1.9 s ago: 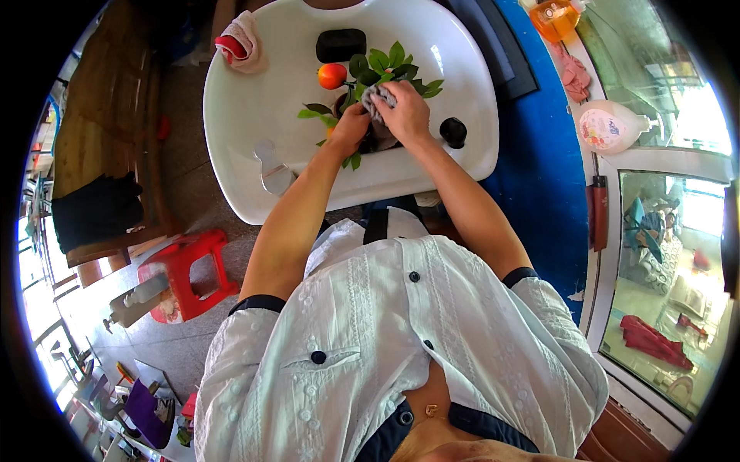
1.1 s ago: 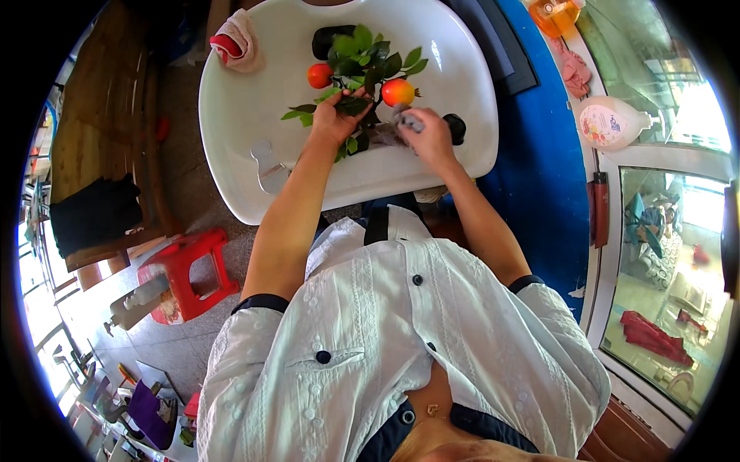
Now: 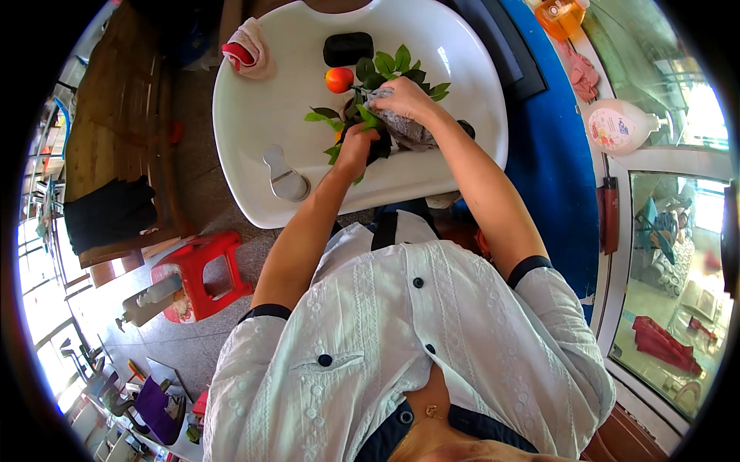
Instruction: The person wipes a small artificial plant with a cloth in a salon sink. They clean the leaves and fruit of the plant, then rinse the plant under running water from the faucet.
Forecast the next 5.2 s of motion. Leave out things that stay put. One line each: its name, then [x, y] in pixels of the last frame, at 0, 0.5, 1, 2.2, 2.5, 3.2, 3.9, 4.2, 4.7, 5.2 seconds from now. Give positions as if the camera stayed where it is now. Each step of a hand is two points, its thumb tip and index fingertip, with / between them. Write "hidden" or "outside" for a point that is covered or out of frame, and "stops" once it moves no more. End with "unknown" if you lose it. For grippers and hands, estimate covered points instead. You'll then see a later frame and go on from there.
artificial fruit plant in a pot: [368, 102] [377, 105] [371, 108] [378, 108] [380, 105] [385, 108] [371, 121] [382, 109] [380, 111] [388, 113]
gray cloth: [404, 125] [407, 133] [404, 113] [370, 95] [413, 135] [401, 136] [389, 73] [375, 99] [442, 101] [443, 108]
left hand: [373, 137]/[378, 129] [354, 91]/[354, 74] [365, 96]/[367, 84] [373, 115]/[375, 102] [377, 132]/[382, 105] [374, 88]/[374, 80] [374, 77]/[372, 91] [366, 72]/[372, 88] [399, 94]/[386, 81] [410, 91]/[407, 84]
right hand: [372, 105]/[379, 98] [386, 123]/[387, 113] [392, 90]/[397, 92] [363, 100]/[376, 87] [403, 134]/[407, 124] [392, 140]/[397, 127] [383, 85]/[390, 57] [389, 101]/[383, 89] [442, 80]/[453, 75] [445, 90]/[451, 87]

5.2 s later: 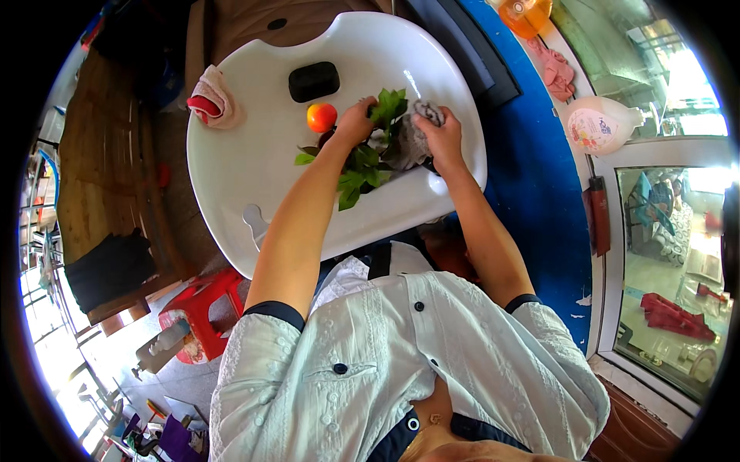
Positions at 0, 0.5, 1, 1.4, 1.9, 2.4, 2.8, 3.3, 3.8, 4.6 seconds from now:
artificial fruit plant in a pot: [362, 144] [354, 155] [339, 154] [332, 151] [325, 158] [333, 153] [317, 156] [316, 155] [329, 157] [331, 157]
gray cloth: [415, 134] [384, 122] [386, 146] [384, 137] [367, 154] [387, 140] [354, 164] [336, 130] [380, 128] [415, 128]
left hand: [382, 118]/[378, 111] [371, 139]/[373, 134] [362, 145]/[358, 124] [361, 144]/[355, 131] [343, 141]/[348, 136] [341, 139]/[340, 137] [326, 138]/[328, 134] [327, 136]/[330, 132] [346, 144]/[337, 135] [341, 151]/[337, 140]
right hand: [415, 115]/[422, 110] [375, 101]/[386, 95] [375, 118]/[379, 111] [384, 108]/[380, 105] [341, 147]/[349, 134] [379, 117]/[389, 113] [345, 151]/[348, 143] [334, 135]/[343, 126] [367, 102]/[374, 100] [422, 90]/[422, 91]

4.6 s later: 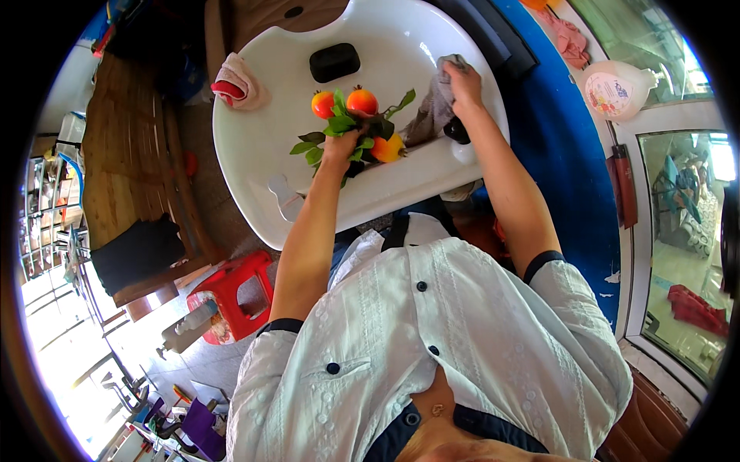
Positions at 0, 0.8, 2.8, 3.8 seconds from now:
artificial fruit plant in a pot: [356, 131] [351, 132] [340, 133] [364, 115]
gray cloth: [437, 102] [405, 143] [372, 147] [468, 105]
left hand: [365, 125]/[361, 114] [359, 137]/[367, 126] [361, 130]/[366, 122] [352, 105]/[338, 96]
right hand: [441, 64]/[442, 66] [391, 171]/[385, 160] [368, 163]/[373, 145] [487, 115]/[489, 95]

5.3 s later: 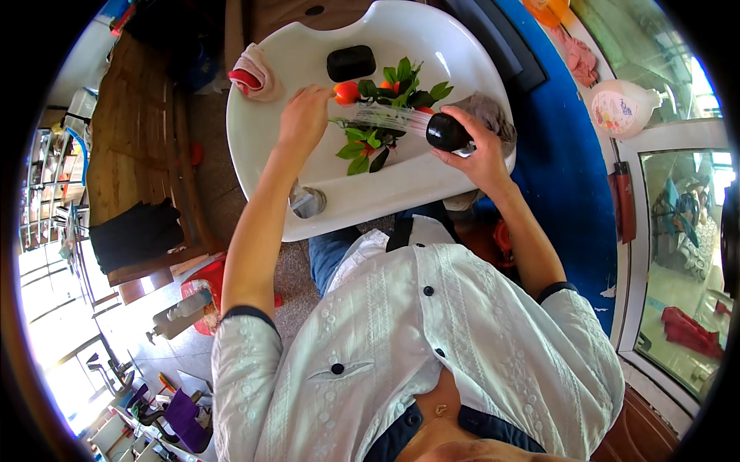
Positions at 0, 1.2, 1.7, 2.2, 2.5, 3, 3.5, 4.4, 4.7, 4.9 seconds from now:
black sprayer head: [447, 132] [445, 120] [472, 103] [477, 108] [474, 104] [486, 102] [470, 100] [442, 109] [445, 110] [449, 111]
left hand: [324, 108]/[332, 94] [374, 97]/[367, 94] [354, 90]/[344, 75] [409, 97]/[410, 89] [376, 76]/[371, 75] [371, 85]/[372, 74] [385, 108]/[380, 104] [374, 102]/[367, 94] [368, 102]/[372, 97] [362, 98]/[373, 93]
right hand: [438, 152]/[446, 111] [431, 131]/[447, 101] [453, 108]/[475, 88] [458, 113]/[480, 93] [459, 107]/[479, 87] [472, 100]/[487, 92] [453, 106]/[467, 89] [425, 119]/[443, 93] [428, 118]/[448, 91] [430, 119]/[451, 92]

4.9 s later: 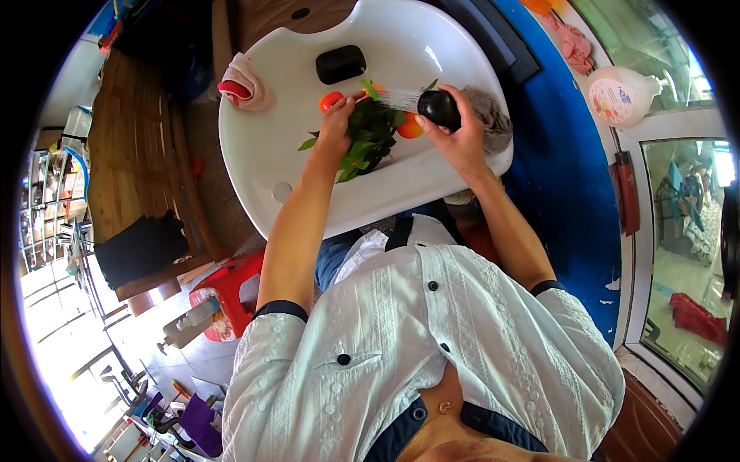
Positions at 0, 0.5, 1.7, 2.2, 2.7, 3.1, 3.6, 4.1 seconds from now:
artificial fruit plant in a pot: [367, 129] [368, 122] [376, 108] [375, 110] [391, 106] [388, 82] [389, 81] [396, 91]
black sprayer head: [439, 110] [434, 121] [451, 89] [427, 149] [444, 135] [450, 127] [457, 75] [461, 57]
left hand: [353, 100]/[364, 94] [393, 121]/[381, 90] [365, 105]/[345, 104] [336, 163]/[339, 142] [380, 139]/[377, 120] [388, 129]/[371, 107] [386, 114]/[369, 99] [386, 117]/[380, 104]
right hand: [420, 119]/[440, 89] [423, 129]/[437, 98] [432, 98]/[452, 74] [423, 161]/[426, 122] [436, 148]/[444, 116] [438, 136]/[452, 108] [438, 79]/[459, 62] [440, 62]/[460, 43]

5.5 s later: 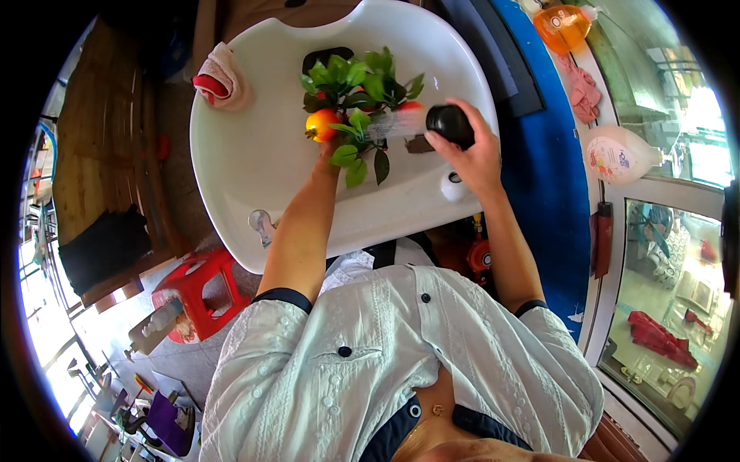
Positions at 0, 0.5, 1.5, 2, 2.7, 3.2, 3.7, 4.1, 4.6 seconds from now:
artificial fruit plant in a pot: [358, 110] [389, 140] [389, 140] [389, 140] [360, 117] [345, 116] [349, 131] [364, 138] [351, 130]
black sprayer head: [450, 126] [448, 94] [311, 132] [481, 82] [479, 119] [470, 113] [459, 117] [455, 133] [425, 143]
left hand: [339, 113]/[345, 113] [315, 113]/[305, 110] [298, 111]/[307, 115] [350, 48]/[371, 47] [374, 144]/[396, 99] [328, 140]/[341, 99] [347, 137]/[359, 85] [352, 123]/[367, 88] [335, 119]/[327, 94]
right hand: [433, 131]/[452, 101] [428, 101]/[463, 78] [309, 150]/[316, 118] [461, 91]/[490, 72] [459, 123]/[484, 103] [448, 118]/[473, 97] [438, 127]/[459, 102] [436, 141]/[458, 115] [410, 157]/[431, 121]

